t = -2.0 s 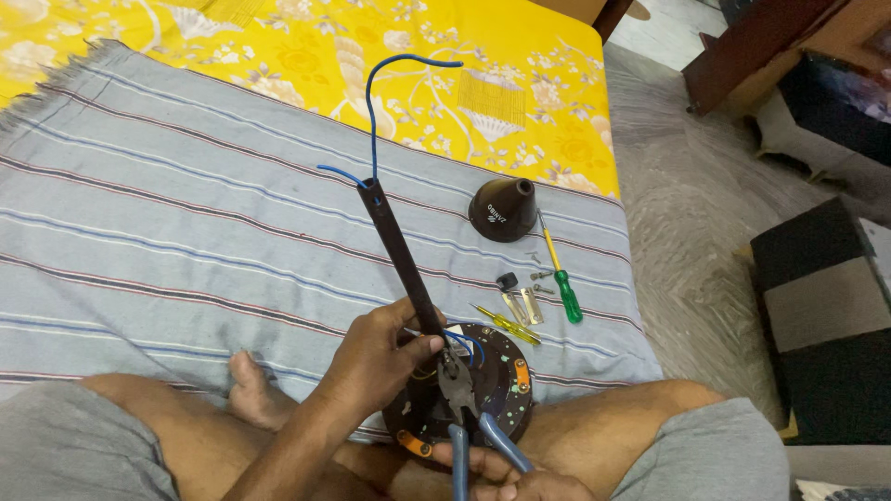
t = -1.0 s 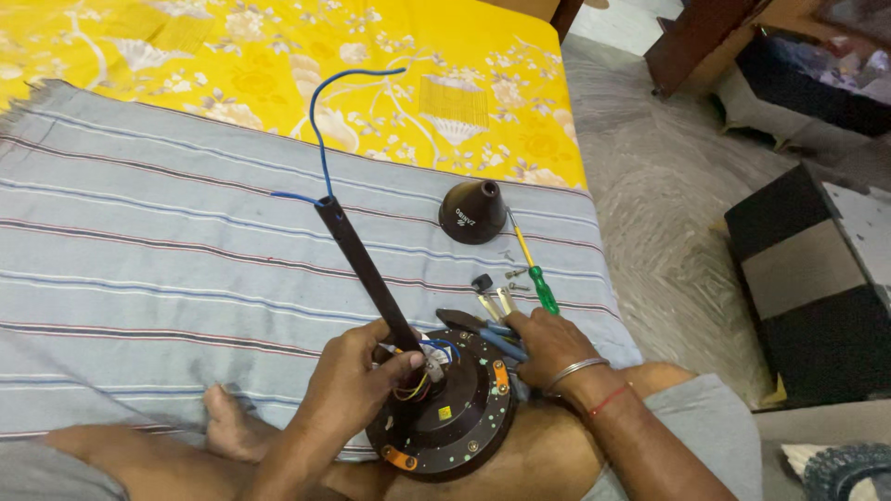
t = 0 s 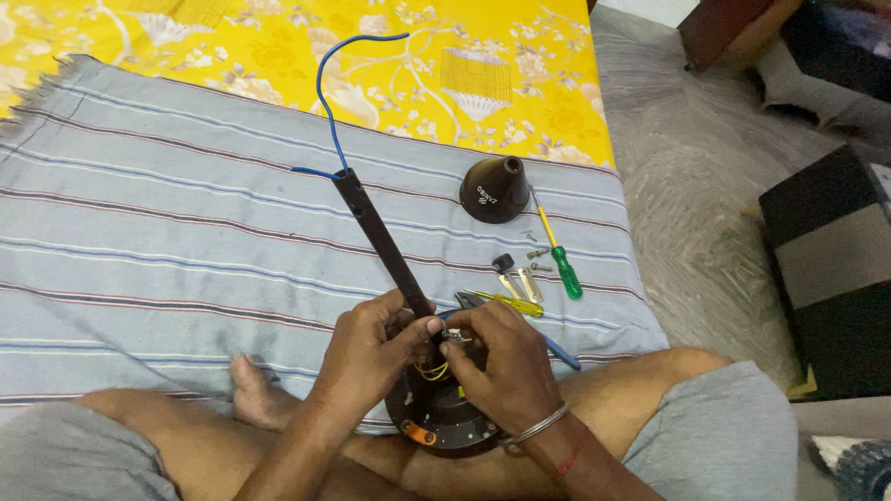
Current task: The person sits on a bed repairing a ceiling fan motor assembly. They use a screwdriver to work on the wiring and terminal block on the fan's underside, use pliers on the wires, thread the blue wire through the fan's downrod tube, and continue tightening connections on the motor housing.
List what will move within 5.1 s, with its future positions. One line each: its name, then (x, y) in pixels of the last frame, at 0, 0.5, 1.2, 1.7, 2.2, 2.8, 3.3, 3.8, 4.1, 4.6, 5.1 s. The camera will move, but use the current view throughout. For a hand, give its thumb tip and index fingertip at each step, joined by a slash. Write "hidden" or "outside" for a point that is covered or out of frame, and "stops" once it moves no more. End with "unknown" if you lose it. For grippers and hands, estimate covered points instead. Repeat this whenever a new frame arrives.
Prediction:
left hand: (437, 323)/(433, 321) (420, 338)/(428, 321) stops

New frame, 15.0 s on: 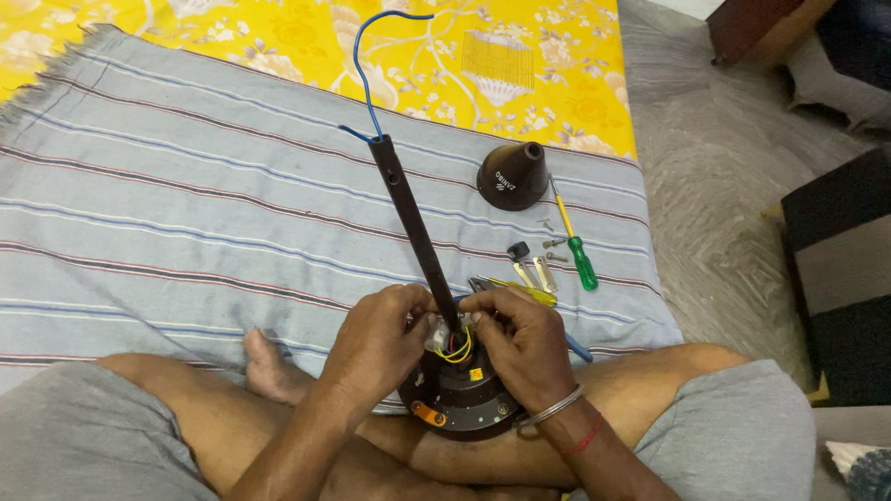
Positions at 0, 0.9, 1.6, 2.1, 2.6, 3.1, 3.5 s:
long metal bolt: hidden hidden hidden (417, 328) (454, 325) (463, 330) (470, 316)
left hand: (433, 319)/(434, 309) (433, 326)/(434, 308) (428, 326)/(430, 313) (408, 331)/(410, 326) (446, 335)/(449, 332) (453, 336)/(452, 327) (458, 326)/(461, 320)
right hand: (475, 317)/(470, 303) (459, 323)/(465, 310) (458, 322)/(466, 313) (459, 321)/(465, 317) (476, 329)/(479, 319) (467, 343)/(473, 326) (493, 317)/(492, 305)

